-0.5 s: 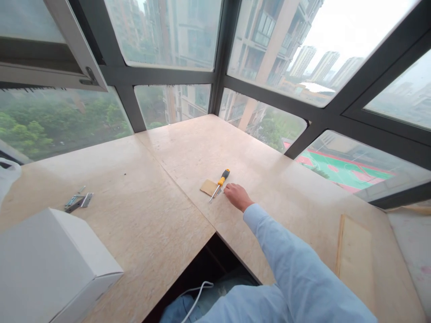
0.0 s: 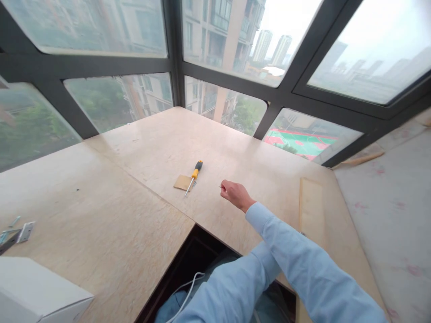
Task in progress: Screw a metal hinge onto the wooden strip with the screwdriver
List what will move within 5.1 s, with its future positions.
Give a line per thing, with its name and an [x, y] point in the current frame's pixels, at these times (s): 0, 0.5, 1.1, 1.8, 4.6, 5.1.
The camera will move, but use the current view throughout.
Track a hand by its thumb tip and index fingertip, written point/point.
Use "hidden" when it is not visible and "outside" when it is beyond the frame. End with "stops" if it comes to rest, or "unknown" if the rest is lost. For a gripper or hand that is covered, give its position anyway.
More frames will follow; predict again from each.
yellow and black screwdriver: [195, 175] [195, 175] [195, 175] [195, 175] [191, 175] [212, 169]
small silver screw: hidden [299, 219] [314, 237] [305, 235] stops
right hand: [224, 189]/[223, 190] [302, 222]/[297, 218] [323, 240]/[316, 236] [314, 240]/[302, 233] [190, 174]/[194, 167] [211, 166]/[211, 164]

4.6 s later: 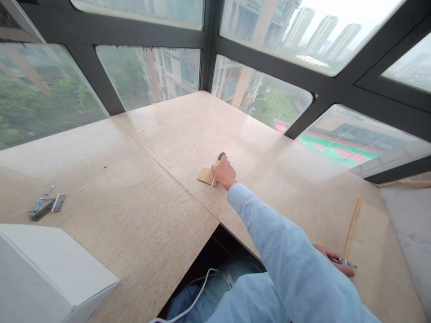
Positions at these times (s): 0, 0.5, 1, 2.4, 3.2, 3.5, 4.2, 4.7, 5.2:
yellow and black screwdriver: [218, 168] [247, 165] [382, 222] outside outside outside outside outside outside
small silver screw: [353, 266] [353, 266] [353, 266] [353, 266] [353, 262] [359, 265] [376, 272] [369, 268] [364, 267]
right hand: [218, 167]/[221, 159] [246, 162]/[244, 160] [376, 226]/[367, 209] outside outside outside outside outside outside

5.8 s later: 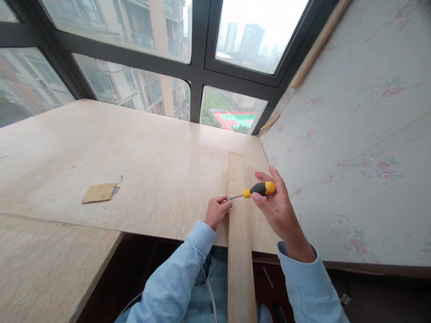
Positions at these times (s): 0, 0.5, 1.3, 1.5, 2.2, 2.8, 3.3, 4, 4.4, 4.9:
right hand: [255, 194]/[269, 167] [255, 195]/[268, 168] [249, 196]/[260, 178] [253, 198]/[266, 170] [255, 195]/[262, 172] [256, 201]/[259, 177] [258, 199]/[261, 175] [252, 196]/[260, 182] [256, 196]/[260, 176] [258, 195]/[260, 175]

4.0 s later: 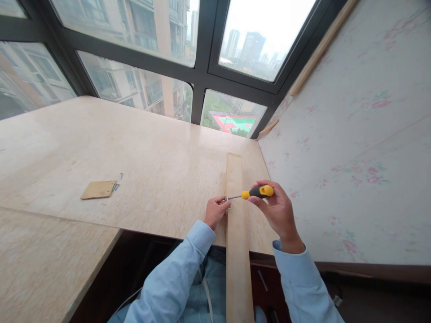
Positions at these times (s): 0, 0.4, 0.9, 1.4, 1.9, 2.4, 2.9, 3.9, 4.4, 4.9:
yellow and black screwdriver: [249, 194] [249, 193] [248, 192] [249, 192] [248, 192] [250, 192] [248, 191] [264, 196] [241, 196] [239, 193]
right hand: [251, 195]/[259, 183] [254, 196]/[259, 176] [256, 194]/[259, 176] [255, 195]/[259, 175] [253, 195]/[260, 173] [251, 191]/[262, 173] [253, 191]/[259, 177] [275, 178]/[277, 173] [231, 197]/[234, 195] [231, 197]/[235, 194]

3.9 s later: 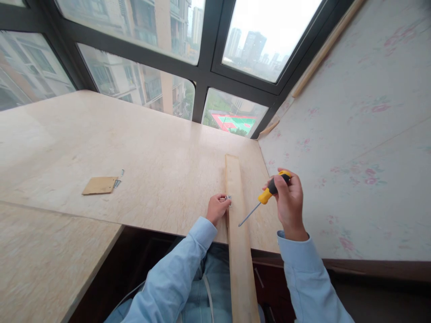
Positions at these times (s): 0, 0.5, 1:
yellow and black screwdriver: [266, 195] [242, 194] [240, 192]
right hand: [277, 177]/[279, 173] [232, 196]/[235, 194] [232, 195]/[236, 192]

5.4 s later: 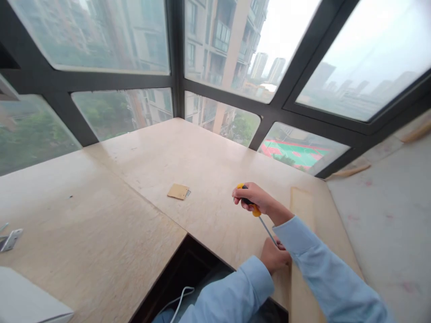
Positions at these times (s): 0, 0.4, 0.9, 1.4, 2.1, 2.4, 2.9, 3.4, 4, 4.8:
yellow and black screwdriver: [255, 209] [342, 265] [334, 285] [323, 273] [312, 271] [323, 277] [321, 275] [379, 321] [374, 279] [356, 273]
small silver screw: hidden [311, 240] [306, 260] [299, 259] stops
left hand: [306, 256]/[297, 252] [301, 254]/[294, 244] stops
right hand: [235, 197]/[236, 198] [312, 237]/[314, 236] [314, 259]/[314, 258] [307, 261]/[306, 263] [300, 261]/[298, 261] [308, 264]/[303, 262] [306, 261]/[302, 257] [363, 276]/[356, 261] [381, 283]/[407, 273] [352, 278]/[376, 262]

